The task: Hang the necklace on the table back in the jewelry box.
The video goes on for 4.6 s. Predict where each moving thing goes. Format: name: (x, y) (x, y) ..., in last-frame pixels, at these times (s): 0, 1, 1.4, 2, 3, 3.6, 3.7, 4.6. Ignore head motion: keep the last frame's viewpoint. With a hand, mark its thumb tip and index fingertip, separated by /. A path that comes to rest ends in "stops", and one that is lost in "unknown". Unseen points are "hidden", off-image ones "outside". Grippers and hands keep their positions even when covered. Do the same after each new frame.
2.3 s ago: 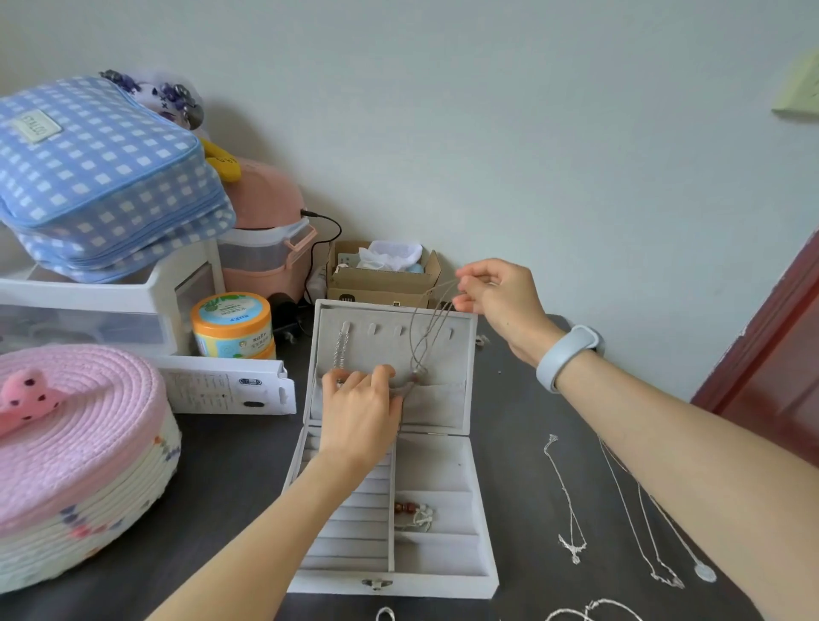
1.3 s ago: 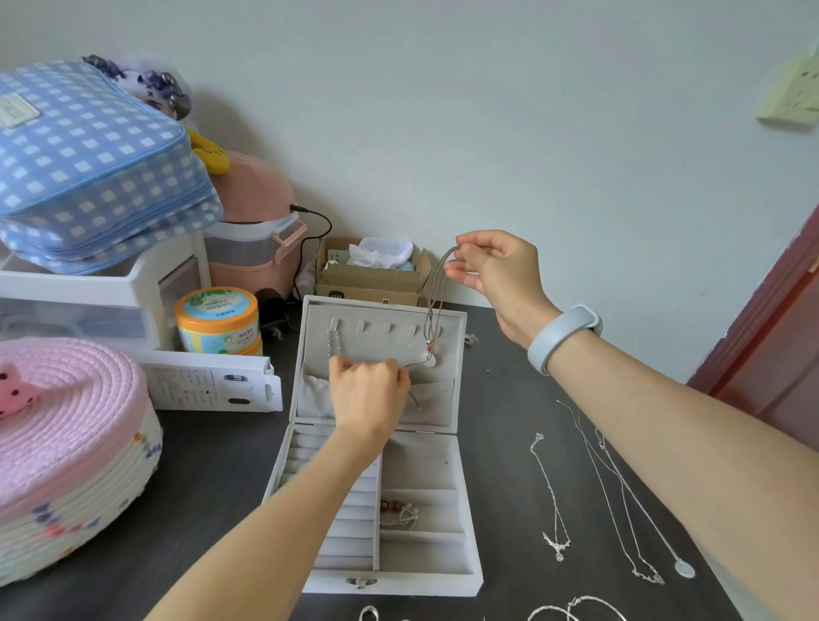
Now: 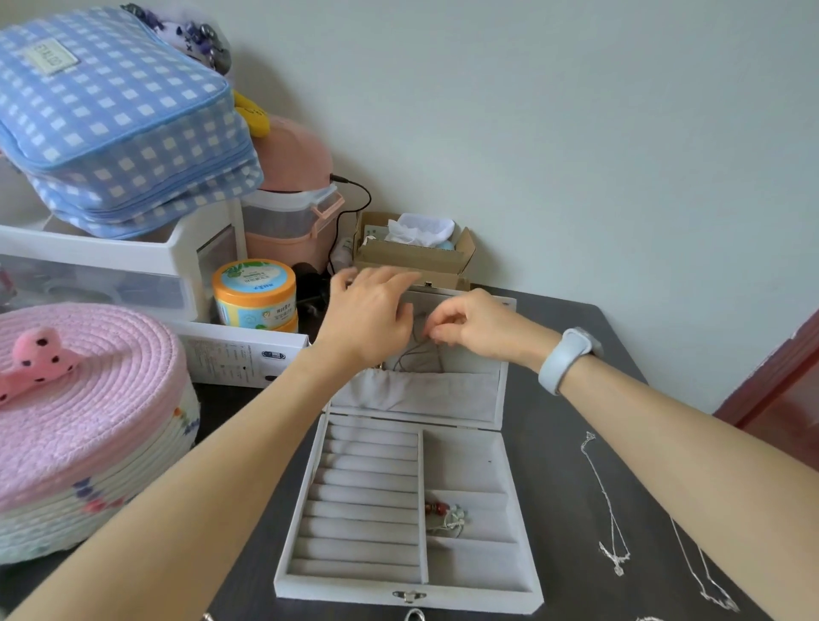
brown cord necklace with pendant: (412, 351) (428, 339) (427, 347) stops
thin silver necklace with antler pendant: (608, 507) (608, 507) (608, 507) (608, 507) (608, 507) (658, 543) (663, 546) outside
left hand: (407, 299)/(416, 267) (416, 307)/(410, 306) (405, 319)/(407, 320) (537, 476)/(507, 415) (538, 501)/(518, 448) (535, 500)/(519, 448) (535, 499)/(520, 449) (640, 509)/(629, 449)
right hand: (426, 330)/(418, 333) (446, 296)/(444, 304) (449, 350)/(436, 340) (557, 426)/(544, 405) (613, 506)/(614, 518) (622, 519)/(616, 544) (625, 514)/(620, 530) (670, 428)/(663, 422)

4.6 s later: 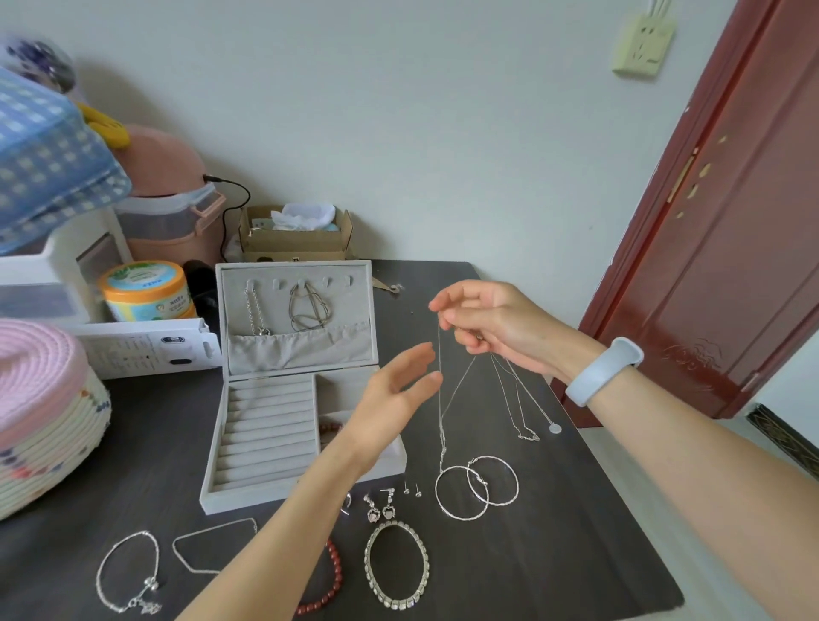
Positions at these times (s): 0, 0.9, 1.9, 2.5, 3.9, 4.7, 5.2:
thin silver necklace with antler pendant: (445, 391) (249, 361) (270, 265) (275, 266) (278, 298) stops
left hand: (439, 373)/(437, 341) (193, 296)/(208, 311) (264, 223)/(266, 230) (269, 246)/(269, 249) (282, 314)/(287, 304) (477, 400)/(461, 368) (477, 399)/(461, 368)
right hand: (443, 316)/(430, 311) (325, 355)/(315, 358) (297, 297)/(286, 294) (288, 268)/(288, 286) (331, 327)/(324, 319) (530, 360)/(523, 360) (499, 358)/(499, 365)

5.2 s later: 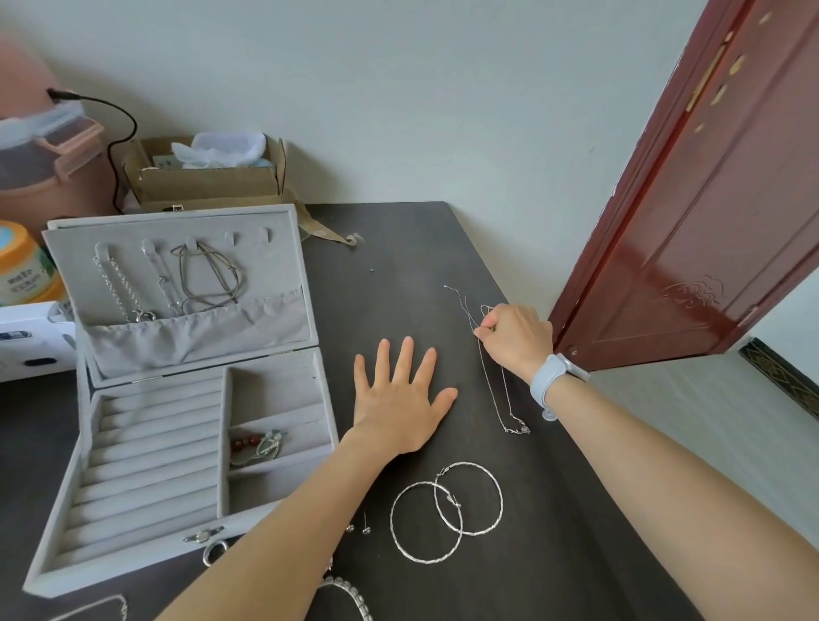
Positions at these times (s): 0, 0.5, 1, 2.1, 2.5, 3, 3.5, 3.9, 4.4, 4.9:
thin silver necklace with small charm: (491, 371) (491, 371) (486, 340) (218, 200) (218, 226) (243, 241) (257, 238) (209, 231) (208, 230) (220, 242)
left hand: (450, 383)/(431, 341) (452, 383)/(432, 340) (447, 380)/(431, 347) (225, 327)/(221, 297) (210, 326)/(214, 305) (207, 292)/(210, 285) (231, 243)/(183, 186) (248, 248)/(198, 233) (234, 240)/(198, 228) (215, 244)/(189, 218)
right hand: (480, 324)/(480, 332) (492, 345)/(480, 336) (478, 266)/(478, 274) (222, 136)/(196, 138) (217, 156)/(191, 161) (259, 188)/(231, 200) (279, 206)/(258, 211) (212, 205)/(204, 205) (215, 206)/(205, 207) (226, 210)/(222, 216)

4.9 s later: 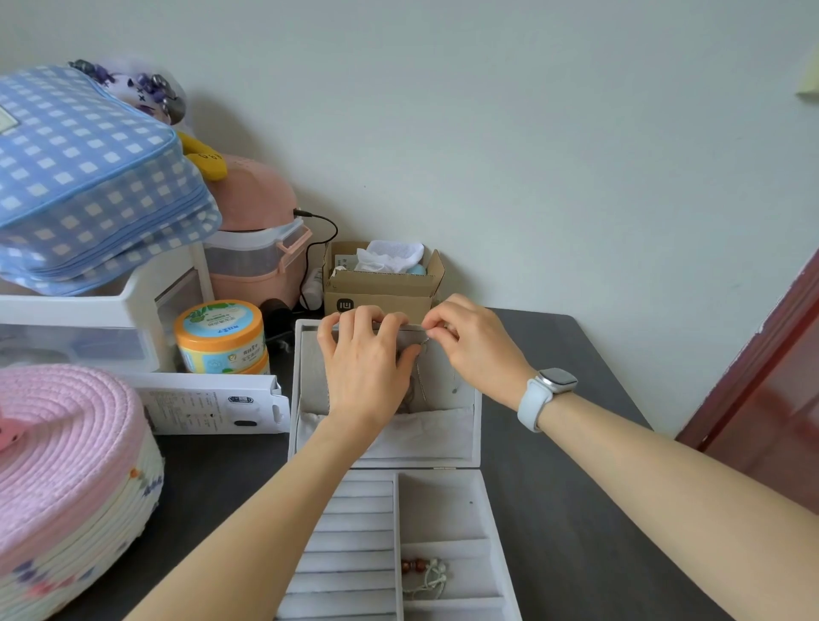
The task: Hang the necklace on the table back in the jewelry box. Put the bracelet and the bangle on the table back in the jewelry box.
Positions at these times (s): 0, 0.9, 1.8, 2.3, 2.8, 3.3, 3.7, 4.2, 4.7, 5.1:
thin silver necklace with small charm: (426, 352) (423, 372) stops
large silver hoop earring: outside outside outside outside outside (534, 534) (432, 488) (439, 502) stops
large silver hoop earring: outside outside outside outside outside (666, 615) (547, 525) (461, 466) (447, 486) (436, 494)
left hand: (408, 348)/(395, 325) (401, 361)/(391, 325) outside/(451, 612) outside/(580, 612) (557, 602)/(558, 606) (508, 485)/(520, 484) (402, 458)/(411, 451) (405, 529)/(384, 474) stops
right hand: (431, 324)/(425, 328) (447, 392)/(432, 383) (609, 605)/(576, 573) outside outside (699, 588)/(687, 595) (577, 513)/(561, 501) (493, 452)/(480, 441) (475, 464)/(461, 460) (465, 486)/(447, 472)

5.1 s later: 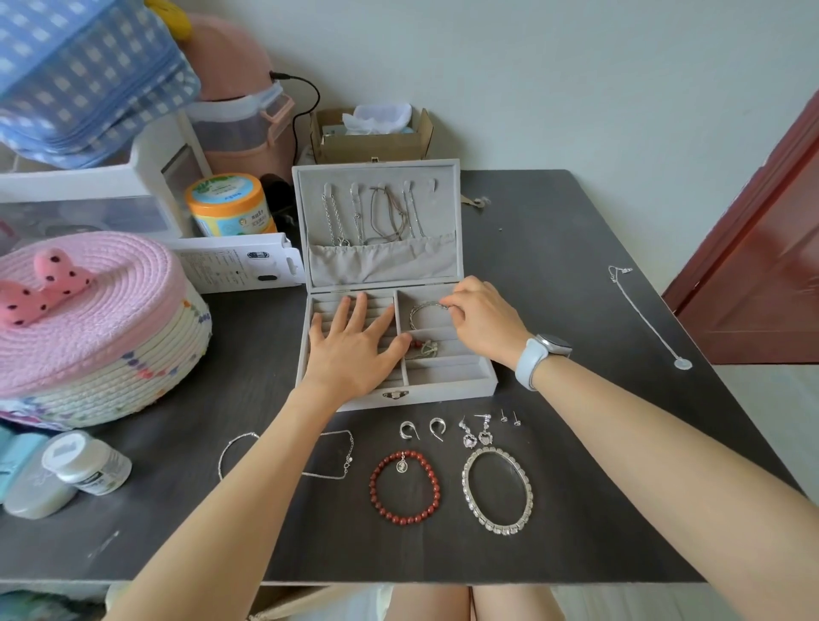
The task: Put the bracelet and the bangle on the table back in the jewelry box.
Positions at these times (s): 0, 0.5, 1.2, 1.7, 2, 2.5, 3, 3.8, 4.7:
small silver stud earring: (503, 416) (503, 416) (506, 420) (334, 352) (334, 354) (345, 354) (342, 355) stops
small silver stud earring: (517, 420) (517, 420) (540, 406) (531, 377) (441, 327) (396, 327) (372, 343) (346, 356) (347, 359)
left hand: (406, 332)/(393, 300) (404, 337)/(398, 329) (489, 431)/(498, 437) (328, 351)/(338, 348) (322, 351)/(333, 354) (341, 357)/(346, 354) (334, 350)/(341, 350) (319, 371)/(337, 360) (408, 412)/(407, 414)
right hand: (456, 304)/(441, 298) (524, 402)/(521, 395) (542, 396)/(538, 399) (530, 379)/(527, 377) (451, 334)/(434, 330) (404, 329)/(395, 324) (379, 338)/(377, 342) (359, 352)/(346, 355) (431, 409)/(426, 407)

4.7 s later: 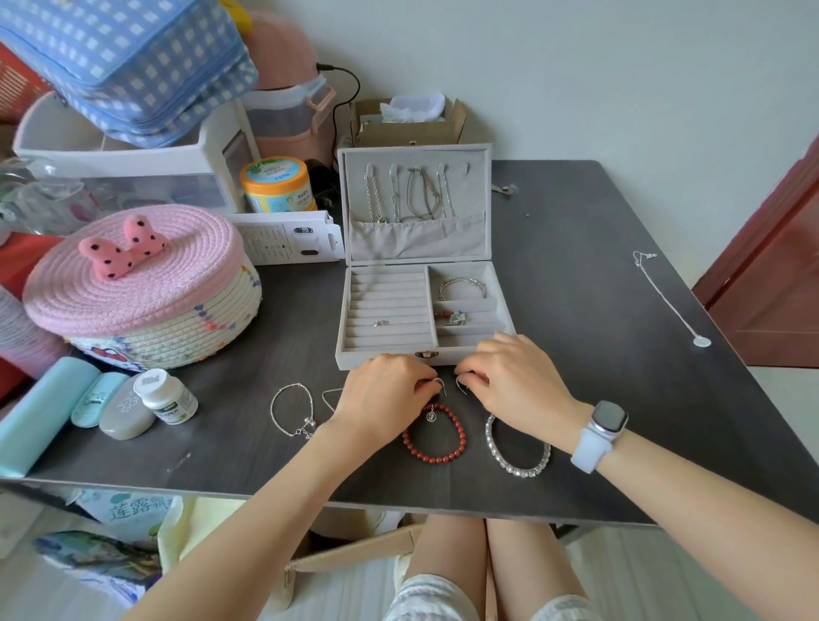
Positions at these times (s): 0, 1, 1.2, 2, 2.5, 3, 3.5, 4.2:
small silver hoop earring: (439, 385) (381, 320) (378, 295) (374, 277) stops
small silver hoop earring: (462, 384) (456, 318) (445, 299) (446, 290) (443, 293) (440, 286) (393, 272) (387, 277)
left hand: (438, 369)/(436, 374) (391, 328)/(375, 329) (383, 292)/(370, 292) (361, 289)/(358, 285) (358, 296)/(365, 296) (365, 290)/(376, 278) (366, 292)/(374, 282) (364, 292)/(371, 288)
right hand: (458, 368)/(453, 368) (461, 307)/(442, 300) (450, 288)/(434, 286) (454, 284)/(439, 279) (450, 288)/(436, 283) (445, 284)/(430, 276) (395, 274)/(389, 268) (390, 271)/(383, 270)

